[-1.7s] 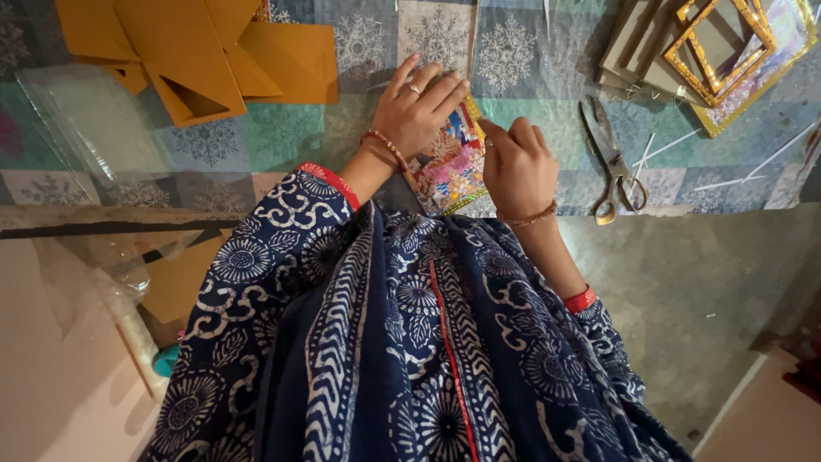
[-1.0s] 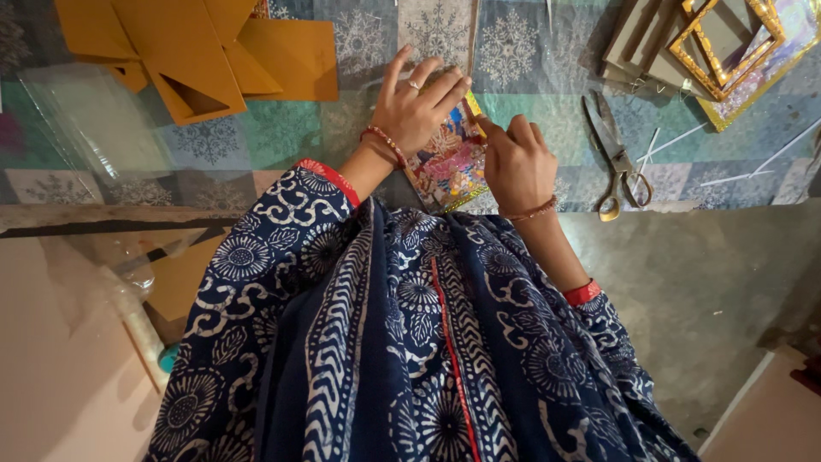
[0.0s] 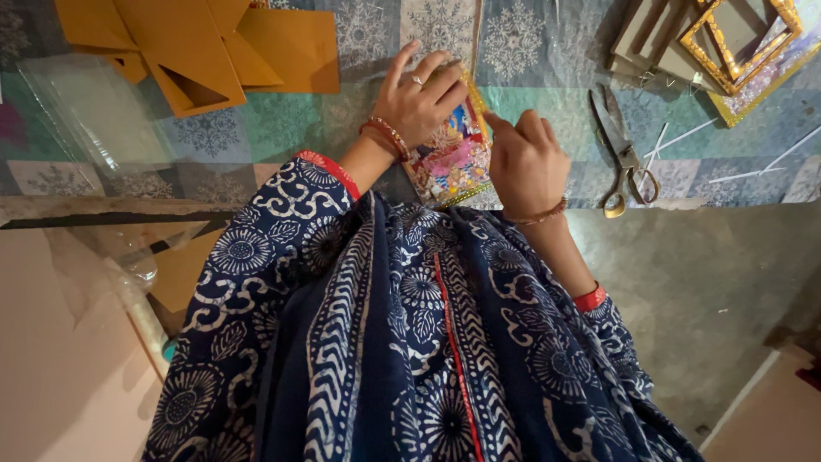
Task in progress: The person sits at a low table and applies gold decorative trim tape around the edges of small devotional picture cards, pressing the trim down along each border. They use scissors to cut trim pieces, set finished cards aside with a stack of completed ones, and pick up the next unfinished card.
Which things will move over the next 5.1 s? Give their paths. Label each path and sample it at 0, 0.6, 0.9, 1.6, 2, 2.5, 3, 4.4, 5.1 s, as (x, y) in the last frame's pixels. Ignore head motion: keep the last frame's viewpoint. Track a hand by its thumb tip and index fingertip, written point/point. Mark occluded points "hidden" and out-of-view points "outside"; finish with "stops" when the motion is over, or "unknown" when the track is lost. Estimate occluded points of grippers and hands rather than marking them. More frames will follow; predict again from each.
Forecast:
roll of gold trim tape: hidden hidden hidden (506, 133) hidden hidden hidden (497, 162) (502, 125)
left hand: (453, 94)/(458, 86) (452, 107)/(465, 92) (450, 104)/(469, 85) (452, 118)/(472, 93) (453, 119)/(466, 97) (453, 117)/(463, 98) (447, 109)/(467, 63) (441, 115)/(468, 90) (448, 104)/(461, 62)
right hand: (501, 137)/(486, 114) (495, 138)/(480, 122) (504, 135)/(488, 117) (510, 116)/(496, 108) (506, 133)/(490, 122) (497, 137)/(483, 125) (497, 141)/(483, 128) (469, 181)/(490, 128) (461, 205)/(504, 144)

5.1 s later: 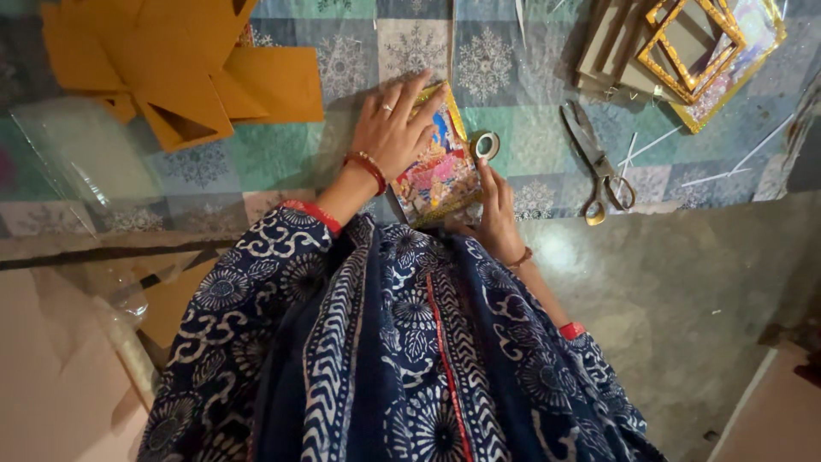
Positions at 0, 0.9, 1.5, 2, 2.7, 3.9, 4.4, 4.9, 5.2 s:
gold-trimmed devotional picture card: (432, 158) (428, 102) (428, 101) (422, 102) (422, 101) (414, 98) (416, 107) (408, 97) (410, 102)
roll of gold trim tape: (485, 145) (485, 52) (511, 107) hidden hidden hidden hidden hidden hidden
left hand: (431, 127)/(441, 87) (434, 88)/(441, 38) (439, 86)/(442, 34) (432, 89)/(449, 41) (433, 85)/(449, 40) (456, 130)/(473, 104) (434, 88)/(417, 24) (453, 149)/(437, 51) (436, 94)/(390, 14)
right hand: (451, 224)/(488, 163) (484, 56)/(492, 24) (504, 107)/(507, 100) (513, 152)/(491, 115) (512, 150)/(492, 122) (506, 150)/(487, 121) (497, 148)/(481, 121) (489, 146)/(476, 120) (475, 138)/(473, 120)

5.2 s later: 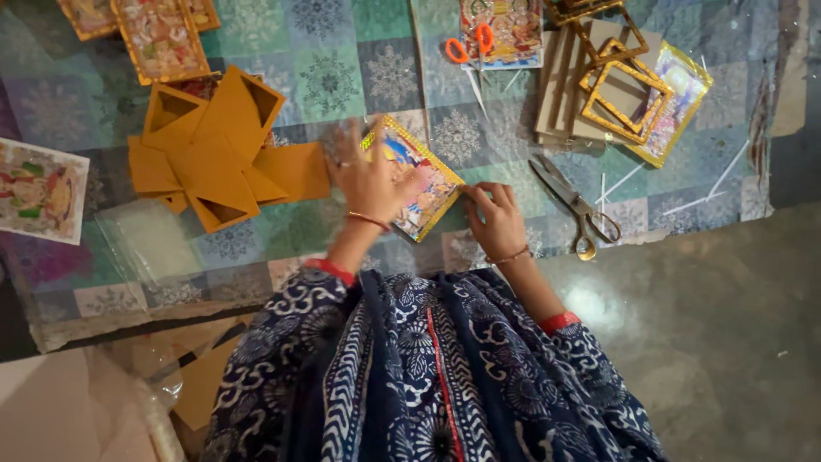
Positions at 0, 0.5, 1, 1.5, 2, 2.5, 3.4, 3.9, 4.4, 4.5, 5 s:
gold-trimmed devotional picture card: (405, 180) (409, 185) (446, 198) (415, 191) (440, 224) stops
roll of gold trim tape: hidden hidden (524, 189) (441, 140) (438, 157) (481, 207) (453, 213) stops
large metal scissors with brass handles: (579, 208) (579, 208) (579, 208) (579, 208) (579, 208) (579, 208) (579, 208) (589, 209) (588, 215) (585, 214) (533, 256)
left hand: (427, 171)/(381, 116) (378, 135)/(369, 143) (420, 138)/(423, 138) (440, 166)/(433, 115) (421, 184)/(424, 152) (427, 184)/(431, 161) (461, 210)/(456, 204) (421, 204)/(418, 201) (451, 230)/(447, 220) stops
right hand: (466, 202)/(462, 188) (463, 198)/(467, 188) (506, 192)/(518, 173) (442, 154)/(440, 112) (435, 165)/(436, 146) (468, 202)/(475, 189) (558, 224)/(567, 210) (596, 233)/(606, 214) (589, 246)/(596, 232) (583, 250)/(590, 242) (548, 287)/(546, 293)

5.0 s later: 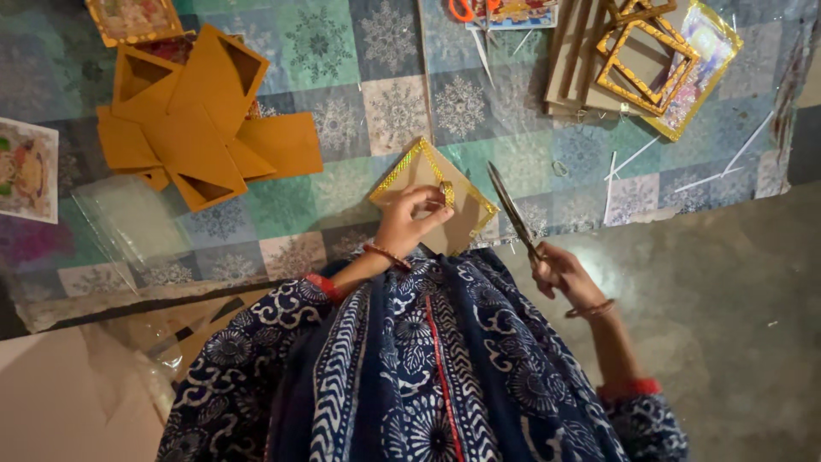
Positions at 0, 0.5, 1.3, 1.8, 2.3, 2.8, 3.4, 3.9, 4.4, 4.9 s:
gold-trimmed devotional picture card: (434, 199) (434, 199) (434, 199) (434, 199) (434, 199) (439, 193) (448, 192) stops
roll of gold trim tape: (445, 195) (451, 195) (459, 195) (462, 198) (462, 205) (441, 204) (444, 204) stops
large metal scissors with brass handles: (526, 236) (526, 193) (510, 162) (512, 166) (594, 164) (581, 165) stops
left hand: (449, 212)/(446, 199) (461, 208)/(452, 209) (470, 210)/(460, 209) (473, 213)/(463, 213) (470, 229)/(458, 221) (447, 235)/(441, 218) stops
right hand: (541, 264)/(539, 270) (554, 215)/(564, 218) (545, 199)/(569, 187) (547, 203)/(573, 189) (599, 204)/(612, 202) (442, 160)/(453, 146) (461, 153)/(460, 154) (449, 148)/(453, 146) (438, 131)/(439, 123) (462, 150)/(462, 143)

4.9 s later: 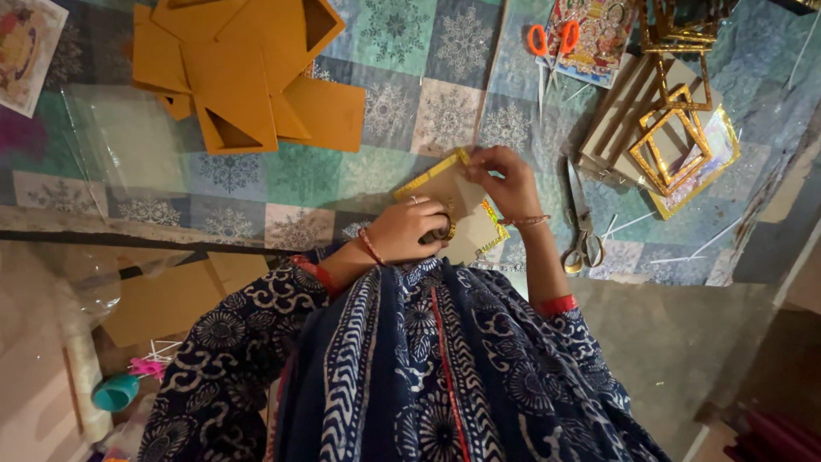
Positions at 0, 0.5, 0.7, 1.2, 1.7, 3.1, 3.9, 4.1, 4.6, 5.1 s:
gold-trimmed devotional picture card: (455, 208) (456, 210) (454, 211) (453, 213) (452, 213) (448, 165) (446, 172) (444, 172) (474, 147) (482, 144)
roll of gold trim tape: (445, 225) (447, 221) (448, 221) (446, 222) (444, 223) (422, 100) (455, 120) (458, 123) (374, 95) (441, 205)
left hand: (445, 247)/(440, 231) (444, 245)/(443, 229) (444, 247)/(444, 230) (442, 250)/(443, 232) (439, 245)/(439, 230) (434, 130)/(429, 91) (433, 141)/(454, 114) (436, 146)/(454, 121) (400, 131)/(383, 86) (436, 239)/(440, 216)
right hand: (473, 172)/(475, 165) (475, 178)/(475, 170) (478, 182)/(474, 171) (488, 200)/(480, 185) (464, 181)/(501, 171) (482, 154)/(476, 136) (483, 155)/(481, 143) (484, 158)/(475, 149) (517, 134)/(525, 118) (459, 183)/(445, 170)

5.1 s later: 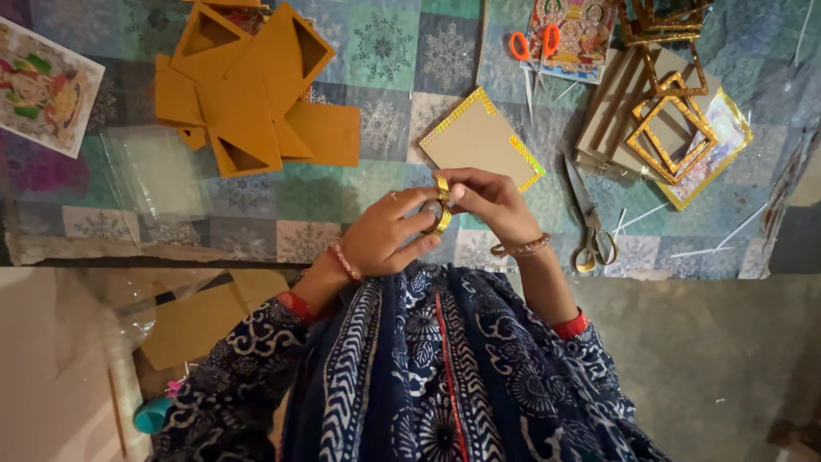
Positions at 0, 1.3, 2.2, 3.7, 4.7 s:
roll of gold trim tape: (440, 212) (426, 198) (400, 130) (404, 137) (407, 133)
left hand: (436, 244)/(438, 221) (430, 209)/(428, 201) (414, 138)/(402, 123) (416, 149)/(404, 134) (417, 141)/(405, 129)
right hand: (457, 189)/(444, 178) (460, 194)/(465, 183) (459, 187)/(459, 183) (450, 185)/(451, 181) (452, 179)/(464, 171)

